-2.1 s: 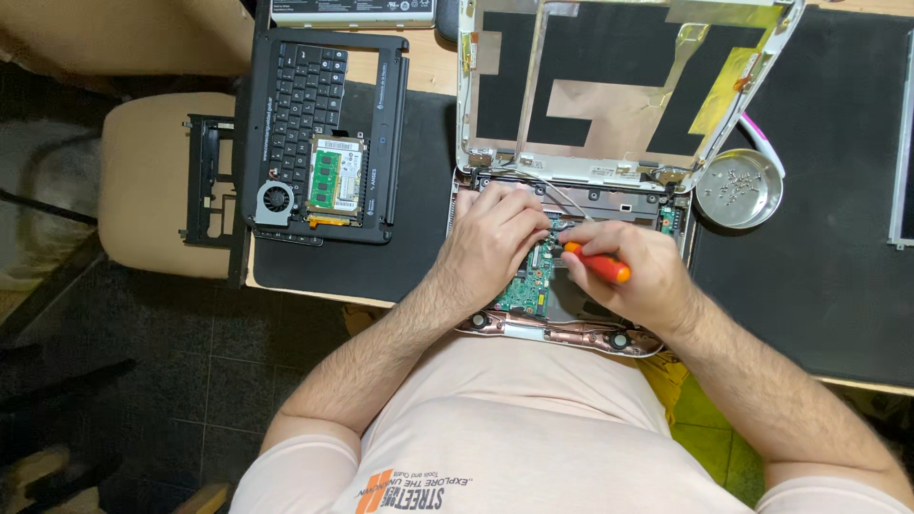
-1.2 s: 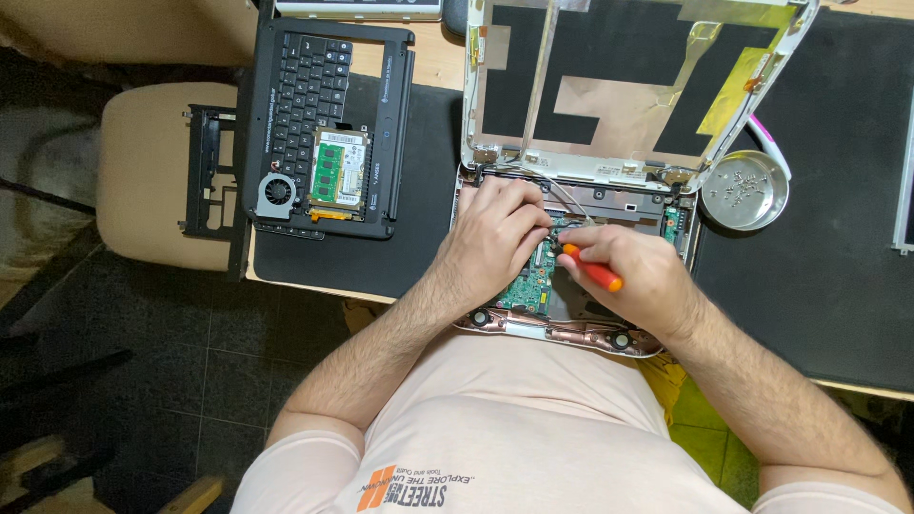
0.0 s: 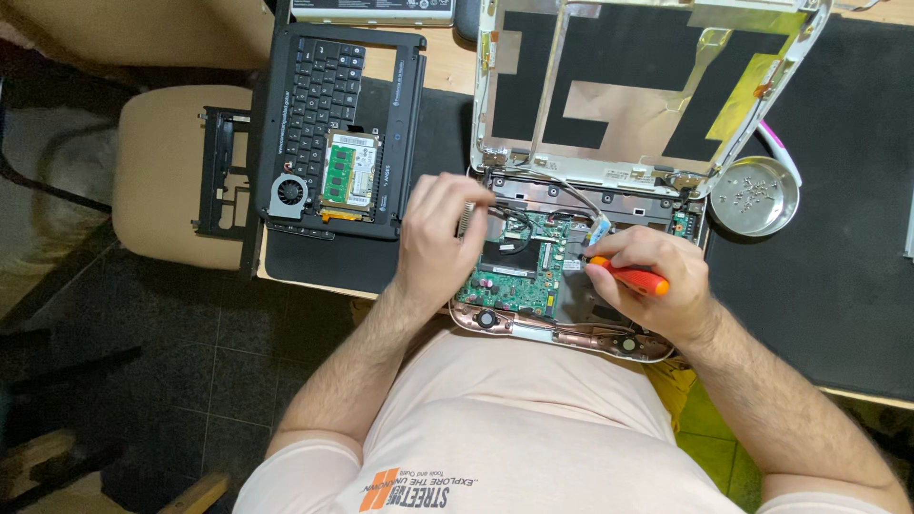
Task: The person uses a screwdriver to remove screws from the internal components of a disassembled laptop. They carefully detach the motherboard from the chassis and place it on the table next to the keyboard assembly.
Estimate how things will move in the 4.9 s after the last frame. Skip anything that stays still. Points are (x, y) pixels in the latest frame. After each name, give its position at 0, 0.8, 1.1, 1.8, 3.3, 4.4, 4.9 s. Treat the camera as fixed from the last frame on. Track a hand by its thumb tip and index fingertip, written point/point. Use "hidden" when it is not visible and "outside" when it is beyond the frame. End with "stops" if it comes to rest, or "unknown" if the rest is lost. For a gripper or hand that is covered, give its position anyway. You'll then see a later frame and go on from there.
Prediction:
orange-red screwdriver: (626, 274) (619, 263) (593, 258) hidden hidden hidden hidden
left hand: (478, 203)/(495, 199) (519, 230)/(518, 228) (521, 233)/(510, 228) (506, 224)/(501, 224) (509, 221)/(506, 222) (504, 221)/(511, 204) (512, 255)/(502, 250)
right hand: (593, 265)/(616, 265) (579, 255)/(602, 255) (567, 257)/(571, 258) (546, 233)/(542, 232) (544, 230)/(549, 232) (553, 231)/(552, 227) (592, 219)/(589, 213)

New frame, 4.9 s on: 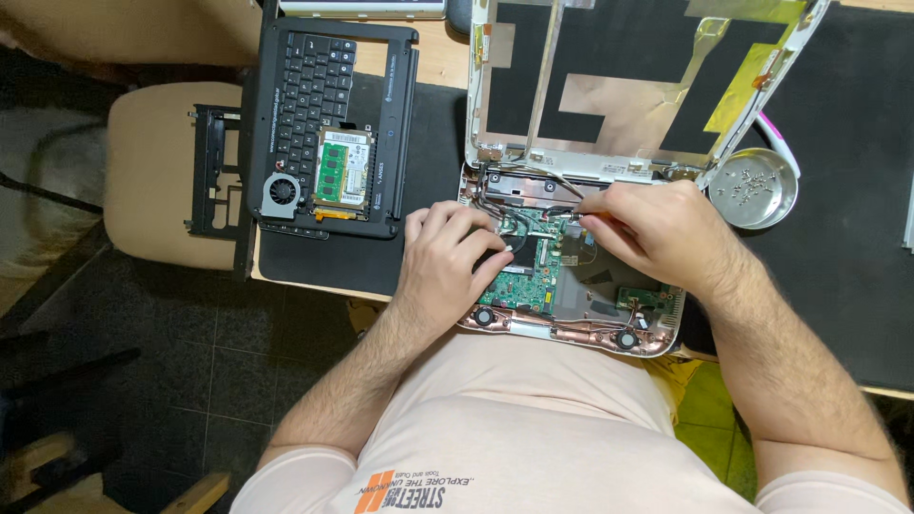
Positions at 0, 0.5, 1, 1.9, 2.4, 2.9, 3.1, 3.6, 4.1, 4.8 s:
orange-red screwdriver: hidden (606, 216) (589, 237) (592, 217) (589, 217) (590, 218) (599, 218) (615, 260) (597, 320) hidden
left hand: (509, 252)/(498, 247) (513, 242)/(505, 238) (511, 236)/(511, 234) (519, 229)/(525, 228) (519, 230)/(520, 240) (516, 231)/(522, 222) (487, 233)/(497, 228) (483, 288)/(461, 290) (520, 304)/(517, 302) (520, 307)/(516, 303)
right hand: (589, 214)/(586, 208) (574, 228)/(580, 203) (580, 246)/(585, 236) (586, 217)/(596, 211) (583, 219)/(594, 212) (575, 226)/(583, 209) (582, 224)/(590, 206) (590, 270)/(598, 253) (570, 315)/(579, 315) (557, 303)/(559, 307)

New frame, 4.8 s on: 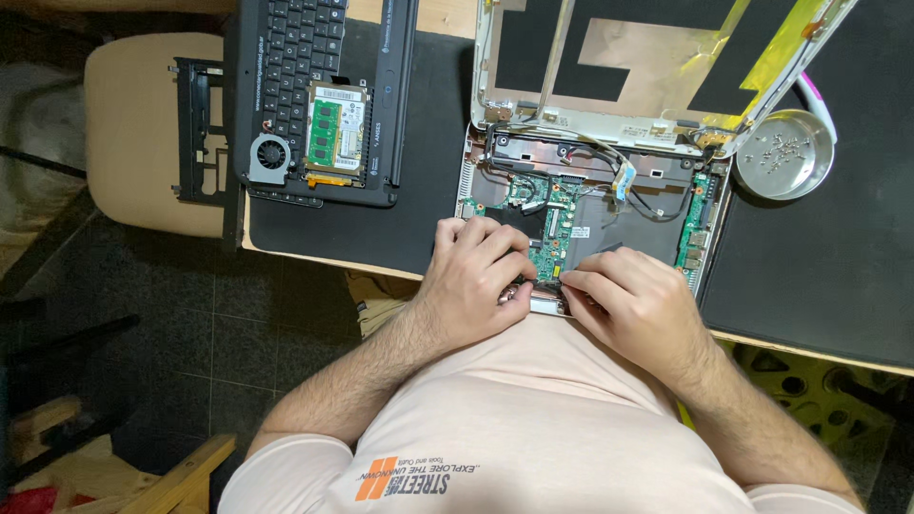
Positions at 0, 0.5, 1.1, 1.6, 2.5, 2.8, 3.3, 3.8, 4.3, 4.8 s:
orange-red screwdriver: hidden hidden (717, 283) hidden hidden (748, 309) (753, 297) (665, 269) (753, 264) (736, 267)
thin black ribbon cable: (595, 292) (595, 292) (595, 292) hidden hidden hidden (645, 281) (543, 258) (375, 132) (380, 135)
left hand: (528, 283)/(525, 278) (534, 280)/(528, 277) (541, 285)/(539, 275) (659, 283)/(654, 272) (674, 267)/(663, 277) (687, 285)/(678, 280) (591, 297)/(586, 290) (446, 275)/(457, 263) (356, 203)/(353, 199) (432, 234)/(444, 234)
right hand: (568, 279)/(570, 283) (566, 279)/(571, 285) (678, 270)/(684, 263) (702, 290)/(709, 287) (695, 286)/(705, 289) (687, 305)/(705, 286) (702, 277)/(705, 286) (620, 267)/(626, 261) (723, 231)/(721, 242) (724, 259)/(746, 256)

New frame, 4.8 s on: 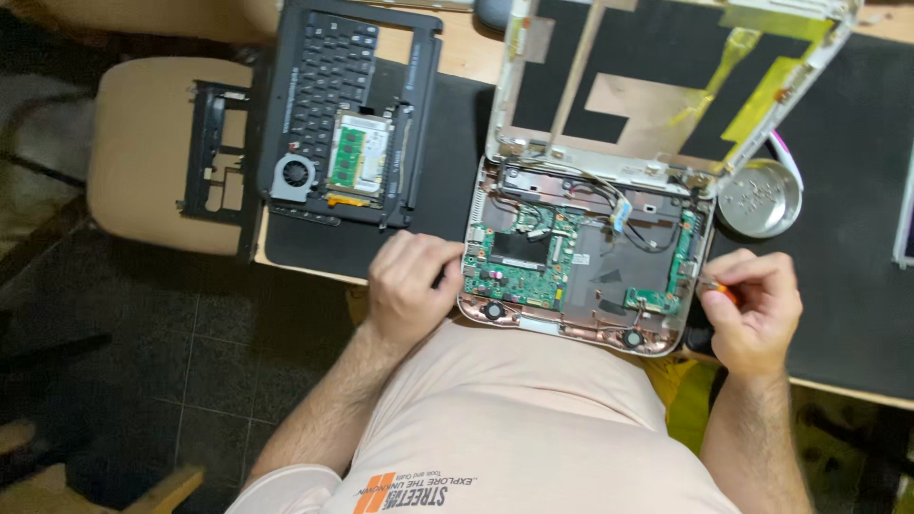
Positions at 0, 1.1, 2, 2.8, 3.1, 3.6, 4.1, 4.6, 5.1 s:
orange-red screwdriver: (721, 291) (723, 324) hidden hidden hidden hidden hidden hidden hidden
left hand: (449, 250)/(460, 251) (637, 298)/(634, 293) (633, 298)/(628, 298) (633, 297)/(627, 297) (633, 300)/(627, 298) (645, 299)/(638, 299) stops
right hand: (711, 284)/(730, 282) (688, 316)/(736, 324) (670, 304)/(668, 300) (667, 303)/(665, 301) (666, 303)/(663, 300) (666, 299)/(665, 298) (682, 300)/(682, 299) (678, 299)/(678, 301) (674, 298)/(672, 300)

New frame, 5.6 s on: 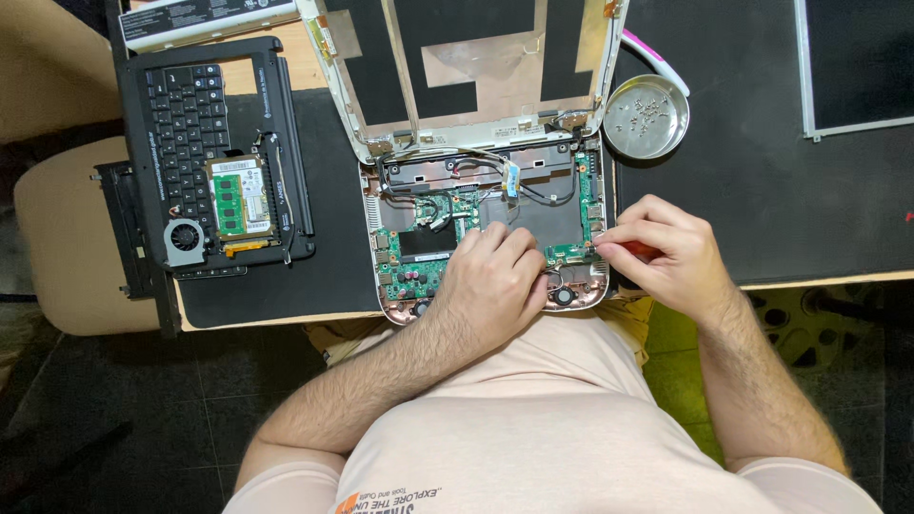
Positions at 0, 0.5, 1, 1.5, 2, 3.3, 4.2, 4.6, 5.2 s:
orange-red screwdriver: (638, 251) (637, 262) (636, 259) (635, 256) (495, 253) (470, 281) (472, 294) (473, 301) (474, 293)
left hand: (544, 272)/(533, 272) (546, 265)/(535, 265) (543, 253)/(523, 260) (379, 259)/(381, 278) (381, 264)/(380, 253) (395, 261)/(396, 263) stops
right hand: (599, 240)/(598, 242) (596, 256)/(596, 253) (589, 271)/(598, 263) (614, 261)/(631, 238) (488, 274)/(478, 252) (459, 295)/(453, 272) (469, 332)/(458, 334) (468, 316)/(463, 313) (471, 305)/(472, 299)

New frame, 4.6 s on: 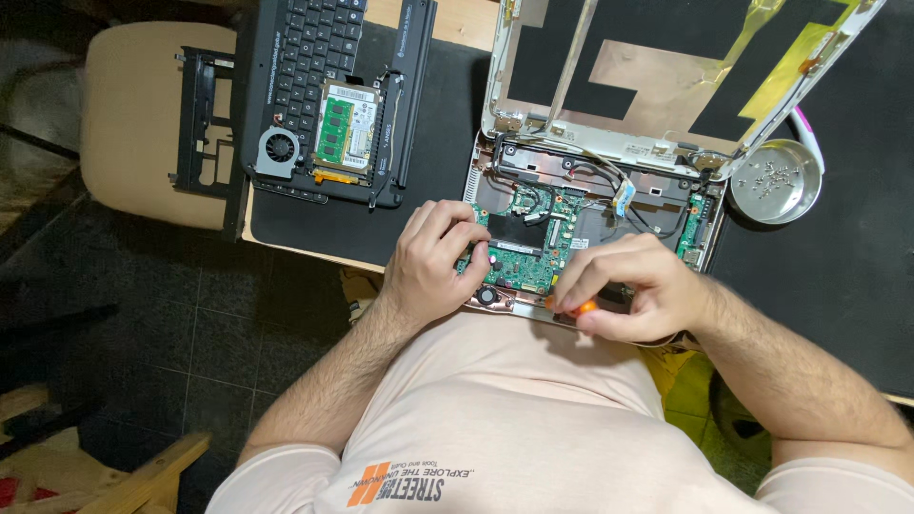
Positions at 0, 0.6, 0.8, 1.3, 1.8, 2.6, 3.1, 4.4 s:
orange-red screwdriver: (577, 304) (580, 297) (580, 297) (574, 309) (577, 297) (576, 297) (567, 291) (624, 254)
right hand: (570, 318)/(559, 313) (575, 308)/(572, 302) (572, 310)/(569, 304) (572, 316)/(555, 318) (565, 329)/(563, 293) (568, 319)/(556, 296) (565, 292)/(537, 295) (616, 266)/(598, 245)

